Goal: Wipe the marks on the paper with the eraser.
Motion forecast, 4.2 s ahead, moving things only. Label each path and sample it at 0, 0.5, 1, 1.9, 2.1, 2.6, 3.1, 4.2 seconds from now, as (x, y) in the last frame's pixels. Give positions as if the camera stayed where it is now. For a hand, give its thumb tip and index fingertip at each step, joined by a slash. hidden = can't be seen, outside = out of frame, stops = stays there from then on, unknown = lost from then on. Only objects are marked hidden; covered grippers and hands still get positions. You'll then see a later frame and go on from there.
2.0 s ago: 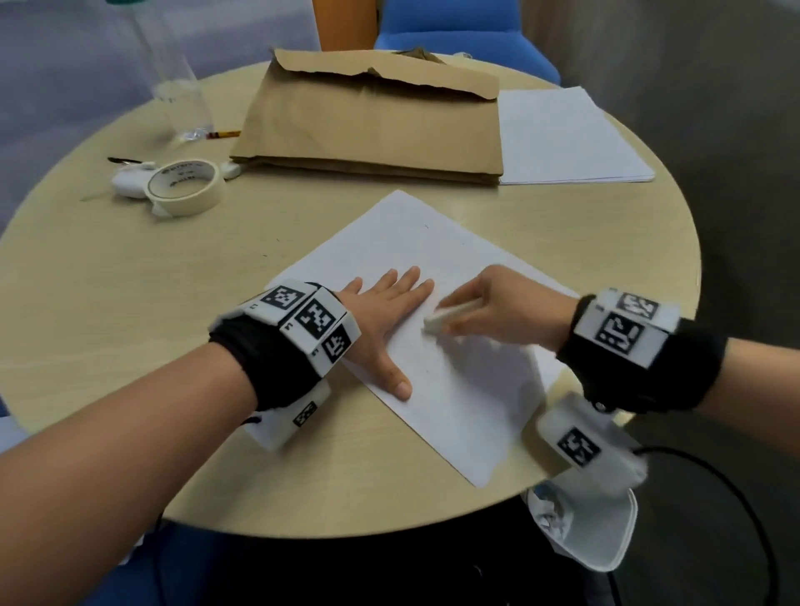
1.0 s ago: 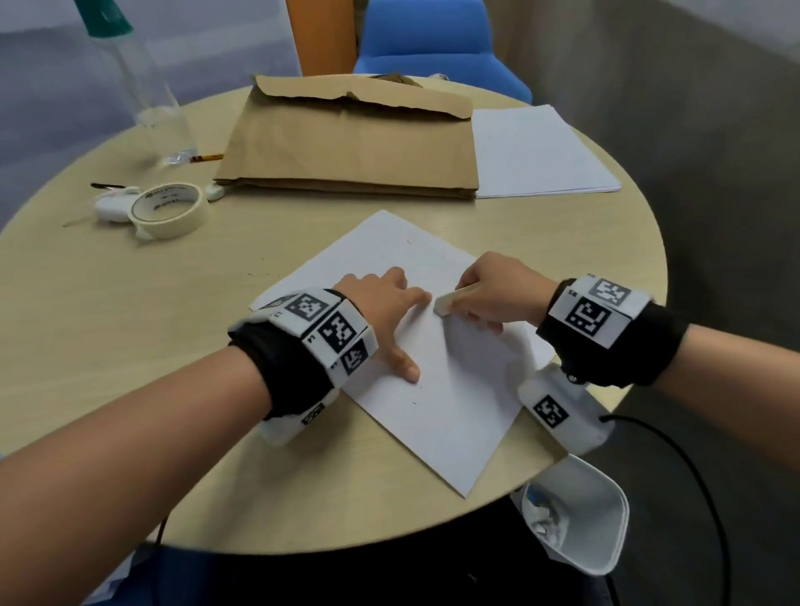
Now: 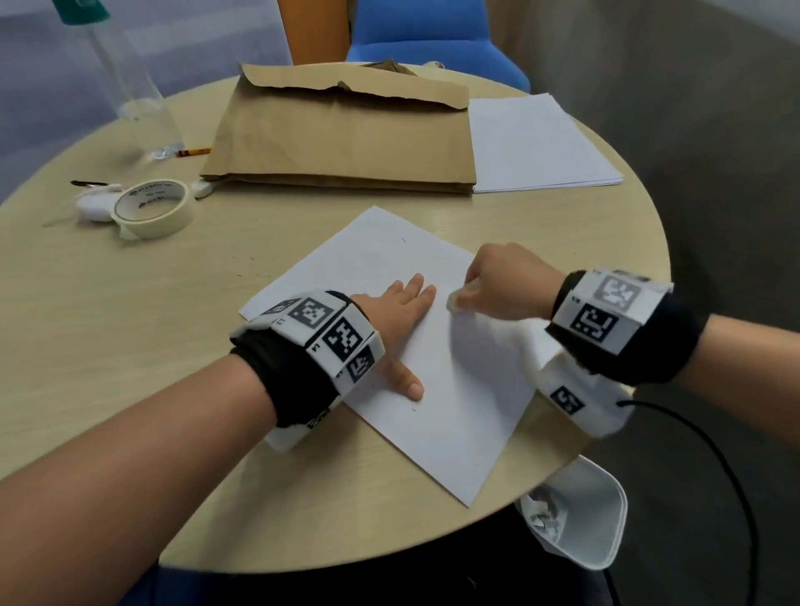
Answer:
white stick eraser: (456, 301) (442, 325) (498, 253) (464, 290) (459, 306) (483, 258) (489, 297) (481, 312)
left hand: (417, 397)/(433, 280) (416, 397)/(432, 281) (418, 394)/(431, 285) (436, 376)/(446, 258) (437, 374)/(447, 258) (431, 357)/(448, 268) (440, 353)/(453, 257) (444, 368)/(463, 262)
right hand: (447, 300)/(470, 306) (435, 324)/(462, 340) (488, 256)/(499, 266) (450, 296)/(466, 305) (448, 308)/(462, 319) (469, 265)/(471, 265) (488, 298)/(465, 301) (479, 314)/(465, 314)

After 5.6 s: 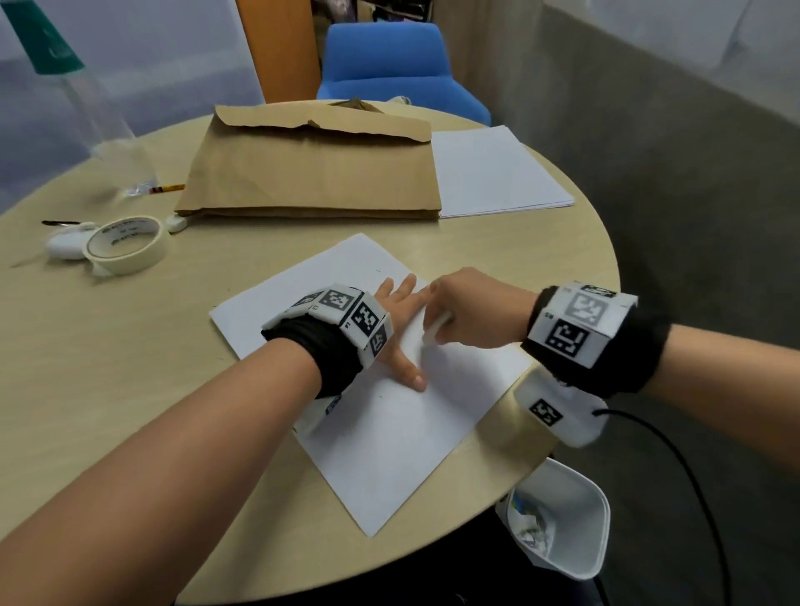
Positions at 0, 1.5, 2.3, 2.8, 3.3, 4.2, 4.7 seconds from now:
white stick eraser: (436, 327) (469, 310) (403, 350) (412, 362) (382, 355) (434, 337) (436, 354)
left hand: (419, 388)/(432, 281) (382, 368)/(391, 271) (348, 415)/(376, 295) (349, 416)/(375, 296) (352, 420)/(381, 297) (396, 432)/(394, 306) (399, 429)/(393, 304)
right hand: (432, 331)/(421, 332) (464, 318)/(449, 317) (413, 342)/(385, 356) (425, 344)/(396, 364) (384, 359)/(368, 370) (417, 342)/(441, 347) (417, 359)/(444, 365)

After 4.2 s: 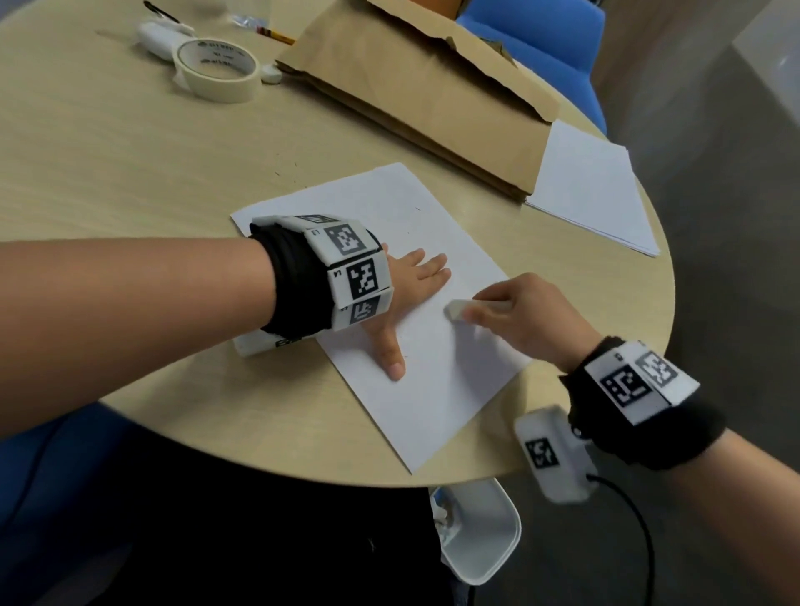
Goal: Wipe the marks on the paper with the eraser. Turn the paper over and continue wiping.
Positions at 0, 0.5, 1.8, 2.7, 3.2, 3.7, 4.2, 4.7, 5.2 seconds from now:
white sheet of paper: (392, 297) (392, 297) (392, 297) (392, 297) (404, 296) (415, 198) (429, 103) (457, 75) (426, 266)
white stick eraser: (472, 309) (467, 325) (501, 307) (529, 297) (542, 278) (551, 239) (580, 143) (630, 108) (566, 251)
left hand: (394, 376)/(446, 261) (397, 374)/(446, 259) (394, 378)/(446, 262) (393, 369)/(447, 264) (341, 178)/(319, 161) (333, 83)/(331, 93) (303, 36)/(311, 30) outside (322, 237)/(361, 144)
right hand: (456, 305)/(472, 322) (449, 320)/(468, 339) (483, 310)/(498, 327) (510, 303)/(554, 311) (529, 262)/(519, 277) (553, 225)/(538, 245) (580, 141)/(560, 140) (640, 80)/(606, 105) (561, 228)/(544, 230)

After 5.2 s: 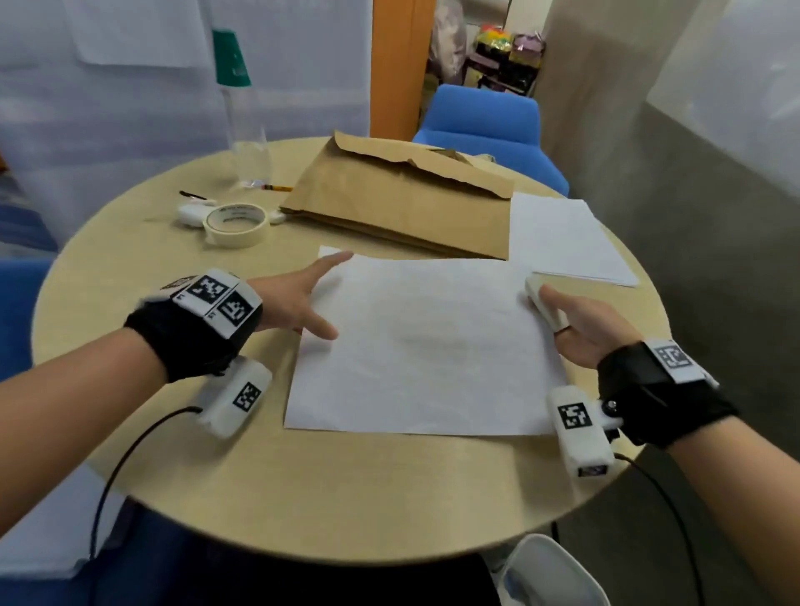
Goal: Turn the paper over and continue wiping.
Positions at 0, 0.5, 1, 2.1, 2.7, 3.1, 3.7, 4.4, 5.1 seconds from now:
white sheet of paper: (428, 342) (422, 356) (422, 356) (422, 356) (398, 210) (439, 98) (393, 123) (151, 121) (212, 150)
white stick eraser: (545, 304) (413, 332) (567, 326) (491, 281) (435, 116) (535, 38) (600, 83) (412, 260) (397, 257)
left hand: (336, 337)/(354, 257) (332, 383)/(356, 308) (331, 385)/(356, 306) (336, 384)/(358, 293) (362, 174)/(354, 113) (289, 111)/(283, 86) (308, 150)/(312, 156) (110, 177)/(121, 178) (150, 200)/(158, 190)
right hand: (535, 286)/(521, 290) (413, 310)/(396, 332) (574, 307)/(550, 311) (487, 275)/(467, 279) (419, 116)/(420, 126) (519, 32)/(515, 40) (601, 52)/(577, 74) (428, 252)/(416, 255) (355, 249)/(354, 249)

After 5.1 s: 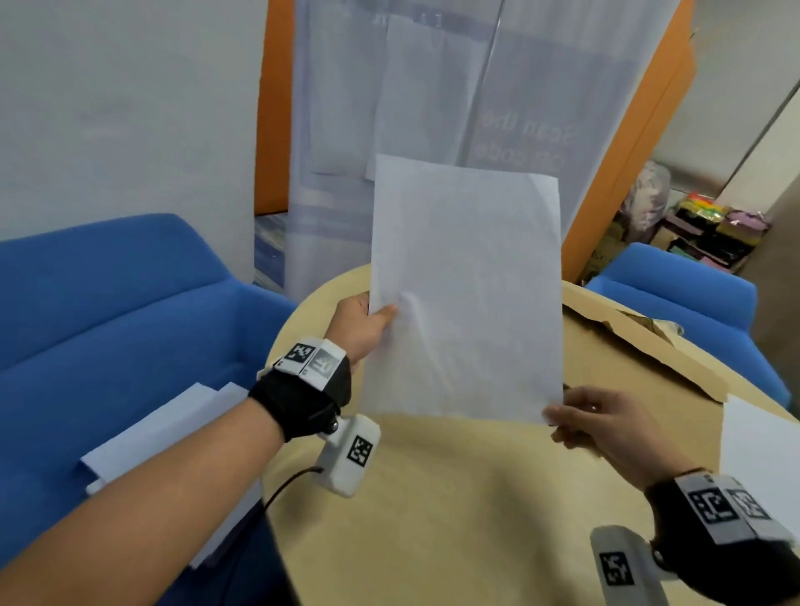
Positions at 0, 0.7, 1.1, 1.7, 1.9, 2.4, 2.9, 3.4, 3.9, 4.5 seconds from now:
white sheet of paper: (465, 292) (451, 262) (423, 271) (442, 324) (466, 375) (491, 507) (495, 517) stops
white stick eraser: (580, 429) (568, 423) (568, 423) (576, 427) (592, 423) (537, 465) (465, 488) (444, 514) (451, 497) (499, 528)
left hand: (394, 306)/(399, 298) (376, 293)/(394, 292) (361, 288)/(378, 284) (385, 325)/(406, 324) (394, 371)/(417, 369) (427, 493)/(436, 413) (417, 553)/(456, 474) (414, 555)/(458, 476) (414, 558)/(462, 474) (448, 453)/(455, 379)
right hand: (546, 410)/(543, 408) (401, 414)/(416, 400) (571, 414)/(562, 414) (575, 438)/(583, 441) (597, 437)/(615, 454) (545, 490)/(530, 480) (448, 482)/(449, 479) (436, 509)/(438, 512) (431, 494)/(439, 502) (487, 524)/(484, 531)

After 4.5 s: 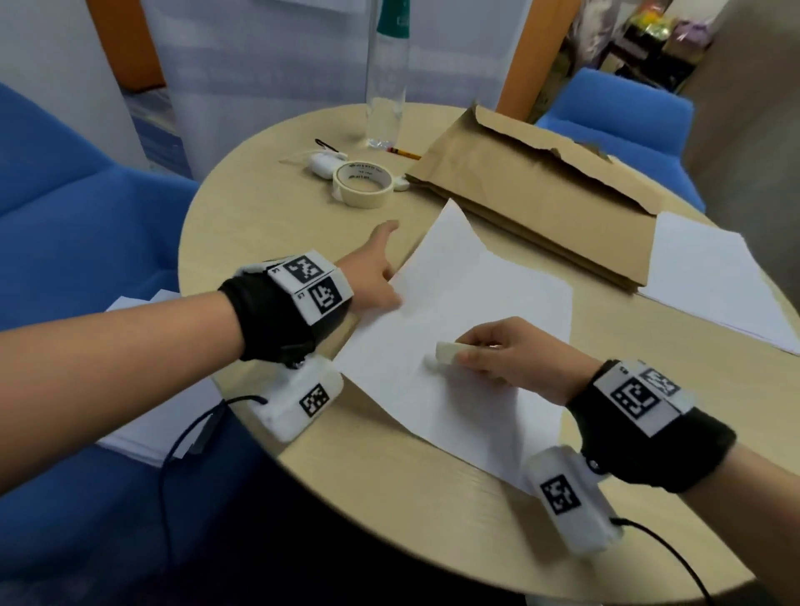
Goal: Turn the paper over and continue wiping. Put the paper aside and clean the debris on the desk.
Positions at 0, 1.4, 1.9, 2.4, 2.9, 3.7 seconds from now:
white sheet of paper: (460, 344) (407, 165) (342, 177) (337, 178) (341, 163) (331, 137)
white stick eraser: (459, 354) (573, 304) (543, 269) (522, 245) (454, 223) (454, 223)
left hand: (403, 300)/(401, 227) (325, 181)/(316, 172) (274, 139)/(271, 129) (271, 159)/(269, 113) (339, 252)/(376, 188) (296, 157)/(332, 149)
right hand: (447, 353)/(445, 361) (556, 299)/(554, 323) (561, 286)/(600, 322) (515, 239)/(505, 237) (458, 213)/(458, 215) (422, 318)/(389, 269)

